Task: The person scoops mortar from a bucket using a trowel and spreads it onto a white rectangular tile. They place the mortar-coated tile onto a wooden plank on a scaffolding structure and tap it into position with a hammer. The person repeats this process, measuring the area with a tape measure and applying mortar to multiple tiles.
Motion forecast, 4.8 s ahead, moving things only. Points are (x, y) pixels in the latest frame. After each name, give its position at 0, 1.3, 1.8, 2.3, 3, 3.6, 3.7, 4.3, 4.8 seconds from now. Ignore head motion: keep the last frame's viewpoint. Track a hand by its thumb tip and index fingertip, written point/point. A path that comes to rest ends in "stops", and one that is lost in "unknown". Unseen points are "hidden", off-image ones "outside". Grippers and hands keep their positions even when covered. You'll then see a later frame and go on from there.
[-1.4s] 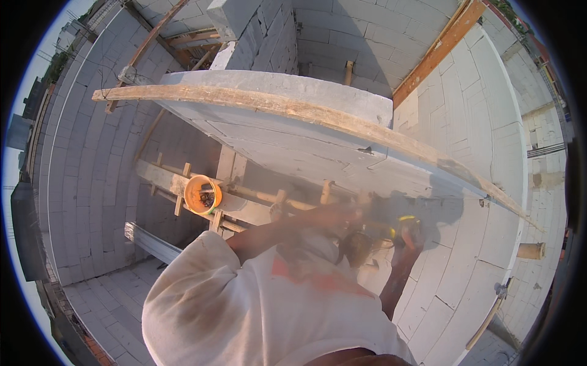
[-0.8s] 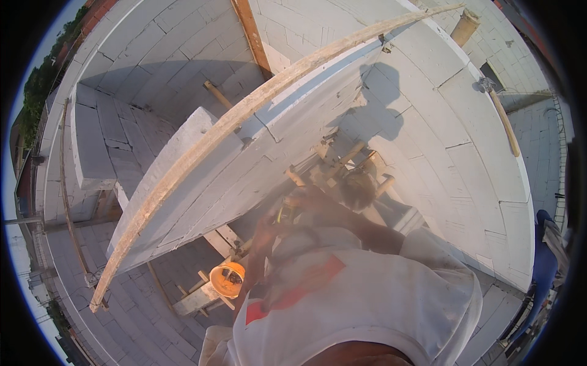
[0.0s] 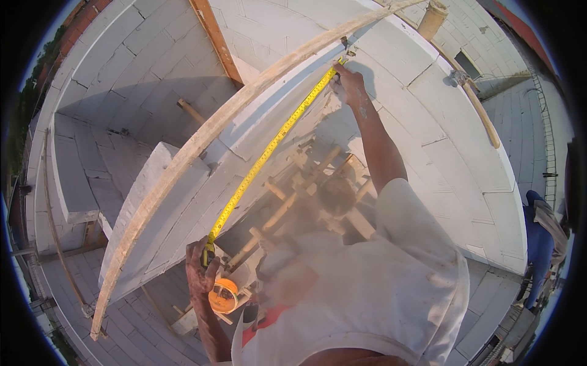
yellow and black tape measure: (208, 254) (198, 202) (259, 270) (253, 337) outside (166, 355) (166, 355) (173, 354) (243, 319)
left hand: (218, 261)/(208, 239) (209, 216)/(195, 193) (264, 276)/(243, 260) (253, 340)/(235, 336) outside (165, 353)/(156, 350) (163, 353)/(155, 350) (170, 354)/(164, 347) (238, 327)/(223, 314)
right hand: (331, 67)/(330, 71) (311, 63)/(311, 67) (254, 224)/(255, 227) (244, 300)/(238, 294) (136, 316)/(149, 320) (214, 265)/(224, 266) (223, 255)/(233, 256) (269, 234)/(272, 234) (266, 230)/(271, 226)

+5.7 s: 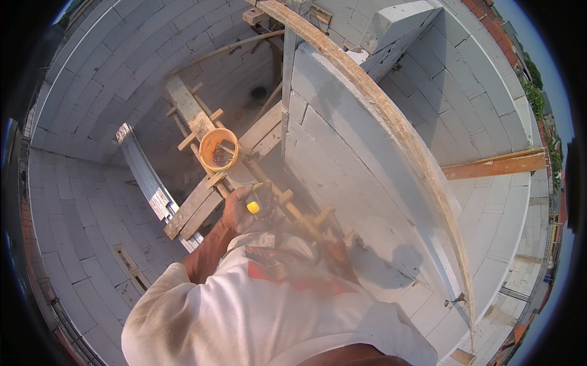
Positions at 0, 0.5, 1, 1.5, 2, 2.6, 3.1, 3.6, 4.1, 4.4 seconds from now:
yellow and black tape measure: (256, 203) (273, 42) (396, 38) (370, 75) (366, 72) (369, 83) stops
left hand: (252, 188)/(269, 184) (275, 96)/(281, 13) (403, 43)/(393, 22) (385, 73)/(375, 75) (361, 53)/(363, 51) (223, 110)/(211, 82) (269, 226)/(259, 220) (258, 214)/(258, 213) (272, 195)/(273, 195) (294, 215)/(297, 213)
right hand: (324, 243)/(325, 242) (331, 252)/(330, 252) (322, 260)/(323, 262) (305, 272)/(305, 275) (316, 268)/(314, 269) (329, 263)/(328, 261) (339, 257)/(340, 249) (312, 251)/(314, 247) (281, 272)/(286, 274) (284, 276)/(286, 279)

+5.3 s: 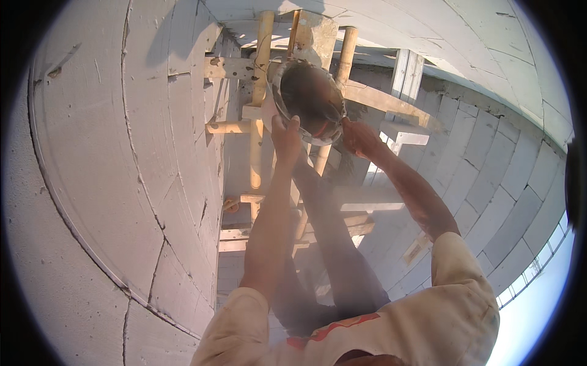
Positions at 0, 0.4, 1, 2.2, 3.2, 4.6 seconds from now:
dark mortar bucket: (308, 101) (268, 207) (281, 352) (242, 312) outside (218, 351)
steel trowel with wooden handle: (330, 116) (288, 194) outside hidden outside outside
left hand: (295, 118)/(286, 122) (232, 236)/(223, 253) outside (241, 331)/(243, 333) outside (202, 364)/outside
right hand: (344, 134)/(346, 126) (316, 193)/(309, 177) (319, 318)/(309, 302) unknown

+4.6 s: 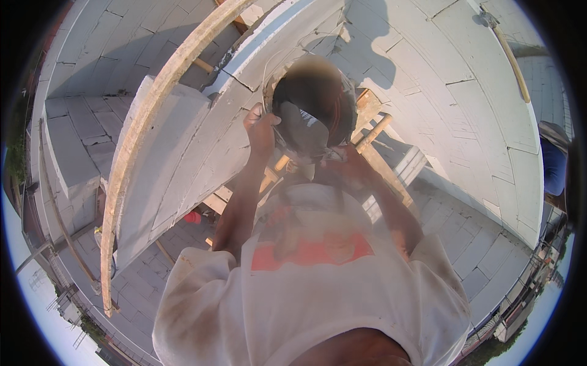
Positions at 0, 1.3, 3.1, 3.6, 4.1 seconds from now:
dark mortar bucket: (310, 105) (294, 136) (307, 126) (310, 113) (294, 144)
steel trowel with wooden handle: (307, 131) (310, 28) (319, 133) (307, 133) outside
left hand: (275, 119)/(275, 114) (272, 158)/(269, 152) (280, 131)/(272, 136) (275, 128)/(275, 119) (271, 163)/(260, 161)
right hand: (324, 163)/(323, 156) (317, 59)/(320, 47) (328, 154)/(328, 148) (329, 161)/(324, 158) (357, 12)/(355, 10)

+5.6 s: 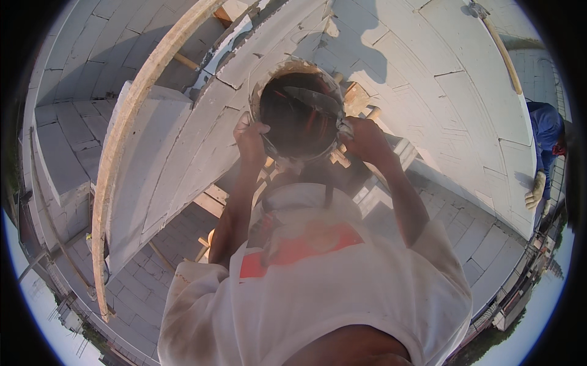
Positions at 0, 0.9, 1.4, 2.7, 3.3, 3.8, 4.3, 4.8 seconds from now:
dark mortar bucket: (297, 112) (306, 111) (289, 120) (305, 115) (293, 127) (283, 117) (279, 146) (278, 137)
steel trowel with wooden handle: (316, 102) (292, 133) (335, 22) (310, 117) (302, 133) (288, 120) (215, 95) (178, 98)
left hand: (264, 125)/(262, 122) (269, 116)/(265, 113) (259, 143)/(257, 135) (266, 121)/(262, 117) (256, 132)/(250, 132) (250, 136)/(250, 125) (254, 153)/(252, 153) (248, 154)/(249, 150)
right hand: (342, 136)/(347, 126) (316, 163)/(321, 163) (364, 41)/(364, 46) (320, 139)/(322, 134) (310, 160)/(311, 155) (302, 157)/(301, 152) (228, 117)/(234, 103) (201, 146)/(201, 132)

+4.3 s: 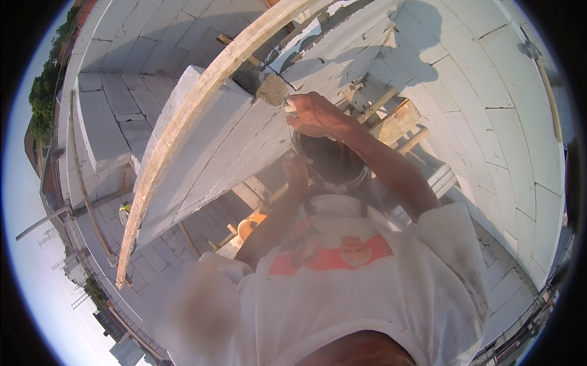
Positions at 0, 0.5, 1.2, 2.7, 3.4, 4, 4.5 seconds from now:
dark mortar bucket: (330, 154) (331, 145) (332, 149) (394, 130) stops
steel trowel with wooden handle: (271, 91) (235, 88) (304, 140) (396, 141) stops
left hand: (305, 156)/(303, 155) (299, 156)/(301, 152) (301, 156)/(304, 151) (367, 125)/(364, 123) (302, 152)/(299, 151) (345, 166)/(344, 162) (323, 188)/(324, 183)
right hand: (289, 118)/(295, 105) (259, 143)/(261, 129) (317, 186)/(324, 176) (320, 221)/(317, 221) (331, 224)/(328, 226) (307, 231)/(305, 231) (324, 233)/(319, 236)

